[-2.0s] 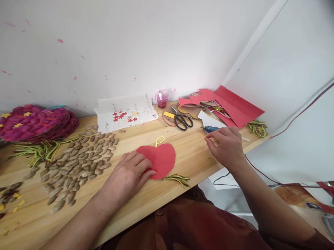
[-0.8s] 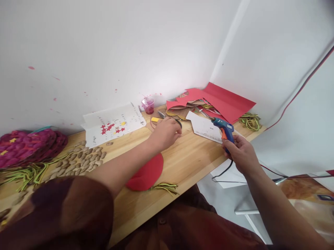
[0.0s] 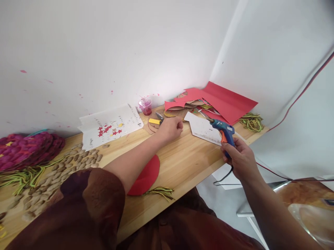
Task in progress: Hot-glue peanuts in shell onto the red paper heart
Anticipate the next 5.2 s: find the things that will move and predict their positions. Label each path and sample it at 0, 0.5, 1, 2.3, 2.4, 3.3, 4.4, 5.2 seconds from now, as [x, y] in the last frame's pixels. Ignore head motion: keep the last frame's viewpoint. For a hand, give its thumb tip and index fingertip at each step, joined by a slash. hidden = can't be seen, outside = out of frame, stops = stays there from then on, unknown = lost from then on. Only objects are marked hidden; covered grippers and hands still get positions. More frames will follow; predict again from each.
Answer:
blue hot glue gun: [224, 129] [223, 130] [223, 131] [221, 130] [221, 130] [222, 130] [223, 130] [173, 143]
left hand: [178, 128]/[182, 129] [189, 129]/[191, 130] [190, 126]/[191, 128] [189, 128]/[191, 131] [189, 127]/[191, 130] [190, 126]/[191, 127] [189, 126]/[192, 126] [122, 172]/[129, 168]
right hand: [220, 141]/[225, 143] [219, 142]/[225, 143] [219, 143]/[225, 143] [218, 142]/[224, 143] [218, 142]/[224, 143] [218, 142]/[224, 142] [218, 141]/[226, 141] [167, 155]/[172, 153]

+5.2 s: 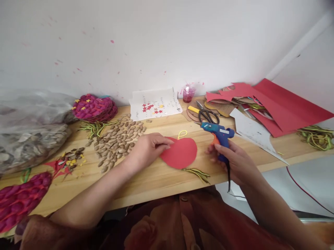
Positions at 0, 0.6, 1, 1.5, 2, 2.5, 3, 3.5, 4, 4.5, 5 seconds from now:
blue hot glue gun: [220, 134] [199, 125] [197, 124] [192, 123] [190, 124] [190, 124] [194, 139] [194, 140] [197, 137] [194, 134] [194, 136]
left hand: [168, 146]/[174, 145] [163, 142]/[168, 140] [165, 150]/[168, 140] [148, 125]/[149, 121] [167, 145]/[167, 145] [152, 128]/[156, 127] [139, 120]/[141, 118] [124, 113]/[127, 116] [154, 137]/[157, 136] [165, 142]/[167, 142] [161, 139]/[167, 140]
right hand: [213, 143]/[214, 144] [191, 135]/[194, 134] [190, 132]/[190, 134] [184, 131]/[185, 133] [182, 133]/[185, 133] [183, 132]/[185, 135] [189, 147]/[198, 157] [188, 148]/[197, 158] [190, 144]/[197, 152] [189, 141]/[193, 149] [188, 143]/[192, 150]

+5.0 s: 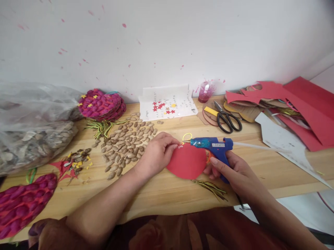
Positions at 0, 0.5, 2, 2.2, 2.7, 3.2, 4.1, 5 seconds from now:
left hand: [175, 145]/[181, 147] [176, 149]/[179, 152] [179, 147]/[183, 146] [180, 148]/[184, 147] [179, 147]/[183, 147] [177, 147]/[182, 148] [178, 146]/[183, 148] [157, 123]/[158, 123]

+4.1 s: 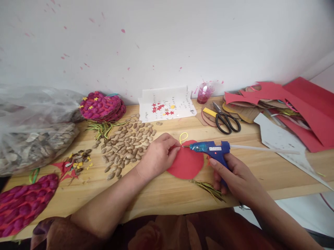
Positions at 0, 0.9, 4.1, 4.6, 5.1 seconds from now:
left hand: [177, 147]/[181, 149] [155, 124]/[157, 125] [125, 156]/[126, 156] [130, 172]/[132, 175] [134, 186]/[139, 178]

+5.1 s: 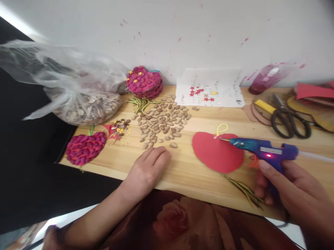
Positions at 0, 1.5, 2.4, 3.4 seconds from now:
left hand: [165, 161]/[170, 156] [170, 160]/[178, 156] unknown
right hand: [256, 159]/[258, 167] [262, 158]/[265, 170] [261, 156]/[268, 170] [260, 155]/[266, 168]

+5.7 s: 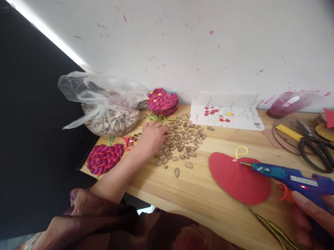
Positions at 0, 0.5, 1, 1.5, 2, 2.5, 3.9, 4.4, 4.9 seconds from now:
left hand: [165, 135]/[167, 136] [194, 181]/[192, 181] [187, 141]/[188, 143] [195, 132]/[195, 133] [213, 182]/[210, 185] [213, 185]/[207, 184] [208, 186]/[219, 187] stops

